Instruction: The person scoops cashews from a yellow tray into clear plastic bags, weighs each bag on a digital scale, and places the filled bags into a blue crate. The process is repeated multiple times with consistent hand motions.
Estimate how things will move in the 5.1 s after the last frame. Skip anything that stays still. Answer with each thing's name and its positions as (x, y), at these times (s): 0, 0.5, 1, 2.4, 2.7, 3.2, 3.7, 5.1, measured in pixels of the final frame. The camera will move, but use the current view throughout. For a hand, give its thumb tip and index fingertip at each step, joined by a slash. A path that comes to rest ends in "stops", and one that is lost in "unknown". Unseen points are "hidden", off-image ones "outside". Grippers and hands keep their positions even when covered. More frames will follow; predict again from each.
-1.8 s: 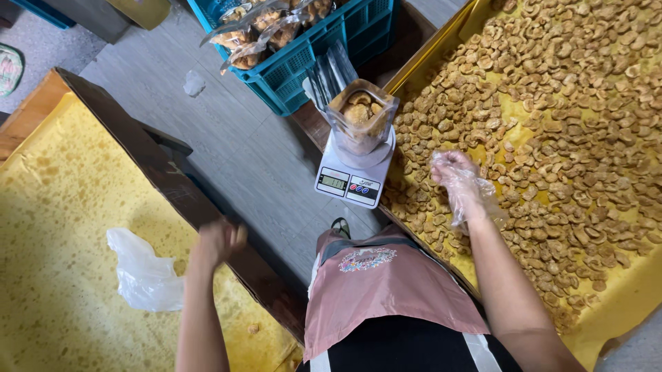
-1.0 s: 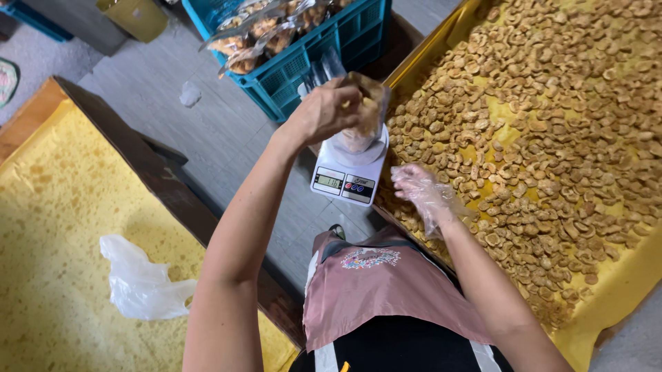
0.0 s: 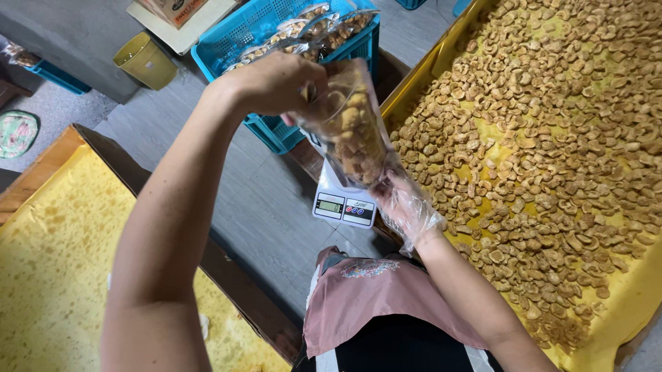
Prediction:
clear pouch filled with cashews: (350, 126) (346, 132) (330, 138) (352, 228) (348, 234) (348, 237) (350, 239) (358, 232)
left hand: (320, 115)/(326, 101) (326, 118)/(319, 98) (306, 114)/(302, 102) (341, 181)/(359, 169) (339, 206)/(361, 180) (343, 199)/(345, 185) (350, 197)/(352, 189) (350, 179)/(332, 173)
right hand: (388, 171)/(379, 153) (385, 170)/(372, 158) (378, 173)/(368, 162) (438, 194)/(363, 172) (362, 175)/(351, 168) (372, 179)/(352, 172) (370, 191)/(360, 175) (361, 183)/(355, 171)

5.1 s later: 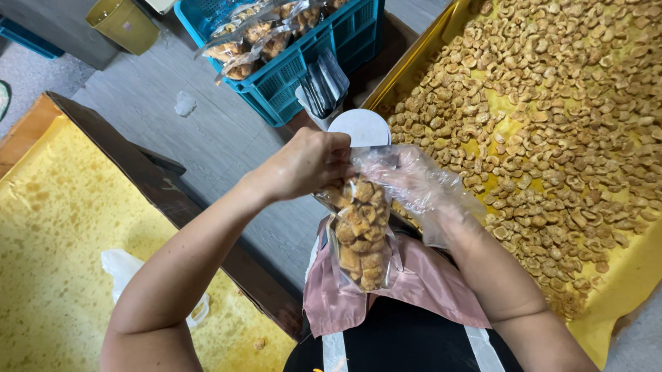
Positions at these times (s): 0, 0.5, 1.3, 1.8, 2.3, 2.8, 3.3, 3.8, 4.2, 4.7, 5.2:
clear pouch filled with cashews: (361, 222) (360, 223) (341, 224) (278, 38) outside outside outside outside outside outside hidden
clear silver-backed zip pouch: hidden hidden hidden hidden hidden hidden hidden hidden (318, 123) (293, 152) (203, 294)
left hand: (355, 169)/(337, 163) (383, 165)/(369, 155) (321, 178)/(322, 154) (227, 43)/outside outside outside (373, 132)/(374, 127) (301, 105)/(303, 112) (318, 118)/(316, 121) (297, 170)/(299, 172) (239, 305)/(238, 306)
right hand: (366, 173)/(360, 159) (379, 161)/(372, 152) (376, 178)/(367, 170) (402, 99)/(388, 92) (422, 129)/(418, 124) (408, 104)/(393, 92) (308, 122)/(311, 97) (361, 101)/(365, 98) (364, 114)/(366, 114) (304, 159)/(305, 150) (220, 303)/(233, 307)

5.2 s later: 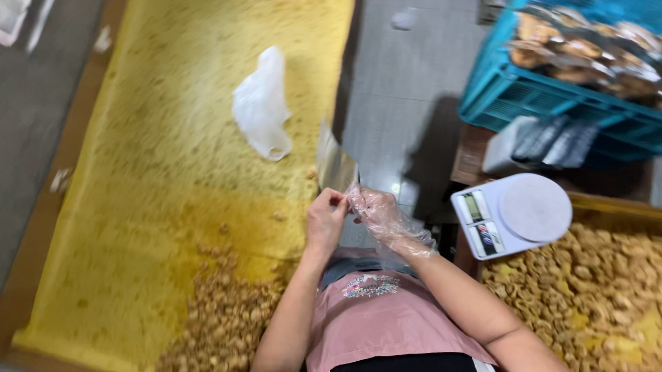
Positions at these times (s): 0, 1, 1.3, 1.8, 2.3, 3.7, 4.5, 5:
clear silver-backed zip pouch: (336, 165) (209, 297) (167, 340) (166, 349) (174, 358) outside outside outside
left hand: (345, 199)/(342, 199) (235, 325)/(207, 308) outside outside outside outside outside outside
right hand: (352, 191)/(347, 199) (208, 295)/(216, 297) (187, 335)/(192, 334) (182, 319)/(185, 322) (182, 340)/(179, 341) outside outside outside

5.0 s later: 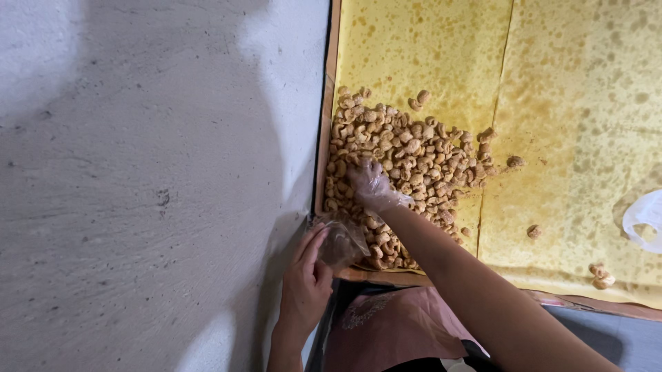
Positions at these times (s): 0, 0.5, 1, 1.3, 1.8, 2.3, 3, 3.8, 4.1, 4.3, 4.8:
clear silver-backed zip pouch: (340, 242) (382, 200) (423, 184) (413, 181) (386, 220) (369, 230) (367, 233) (426, 239) (432, 240) (428, 241) (419, 243)
left hand: (322, 259)/(325, 223) (381, 209)/(372, 176) (430, 202)/(413, 160) (421, 199)/(401, 153) (384, 245)/(380, 208) (362, 260)/(358, 227) (359, 260)/(357, 225) (404, 261)/(412, 223) (409, 262)/(417, 226) (406, 262)/(413, 224) (400, 266)/(403, 229)
right hand: (368, 188)/(350, 172) (435, 160)/(430, 141) (474, 149)/(473, 133) (454, 169)/(455, 148) (498, 96)/(502, 87) (358, 121)/(352, 100) (438, 127)/(406, 119) (622, 300)/(639, 291) (596, 250)/(602, 244) (541, 229)/(546, 222) (464, 177)/(473, 165)

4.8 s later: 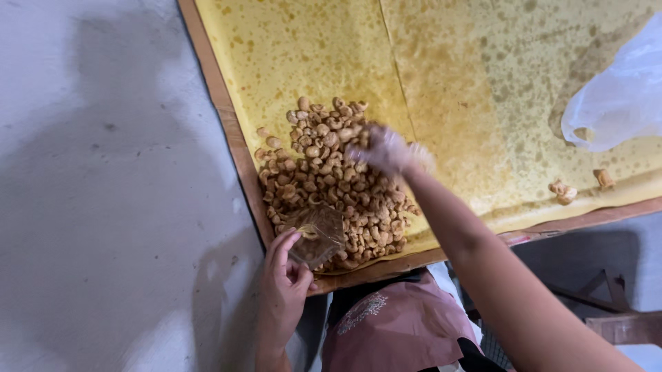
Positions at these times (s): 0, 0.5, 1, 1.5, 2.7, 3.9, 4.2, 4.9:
clear silver-backed zip pouch: (316, 235) (300, 237) (346, 195) (350, 197) (308, 228) (352, 219) (335, 227) (324, 220)
left hand: (306, 264)/(296, 230) (296, 268)/(271, 227) (358, 218)/(328, 178) (349, 206)/(342, 178) (303, 245)/(292, 209) (337, 230)/(333, 195) (325, 238)/(321, 199) (313, 239)/(310, 204)
right hand: (350, 151)/(360, 135) (360, 197)/(341, 182) (369, 189)/(369, 141) (344, 197)/(348, 175) (363, 201)/(367, 176) (435, 168)/(445, 156) (463, 167)/(467, 159) (402, 164)/(401, 163)

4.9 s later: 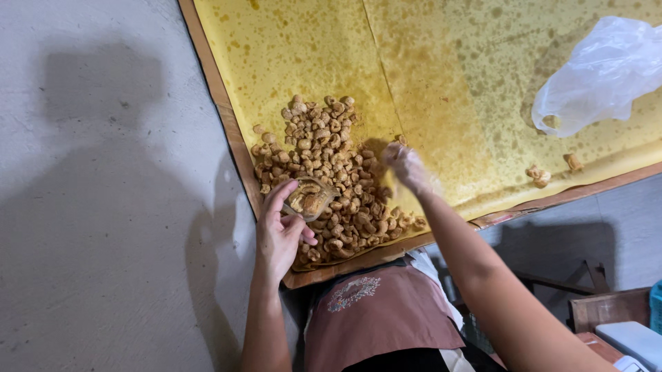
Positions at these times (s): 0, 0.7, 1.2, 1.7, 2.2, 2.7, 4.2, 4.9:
clear silver-backed zip pouch: (307, 199) (344, 192) (342, 189) (316, 189) (352, 182) (431, 196) outside outside
left hand: (298, 218)/(294, 184) (337, 205)/(333, 168) (330, 197)/(331, 164) (307, 200)/(304, 165) (336, 196)/(341, 160) (415, 201)/(434, 173) outside outside
right hand: (387, 159)/(386, 159) (395, 157)/(391, 151) (426, 138)/(423, 117) (409, 197)/(407, 179) (381, 215)/(371, 188) (490, 224)/(494, 202) outside outside

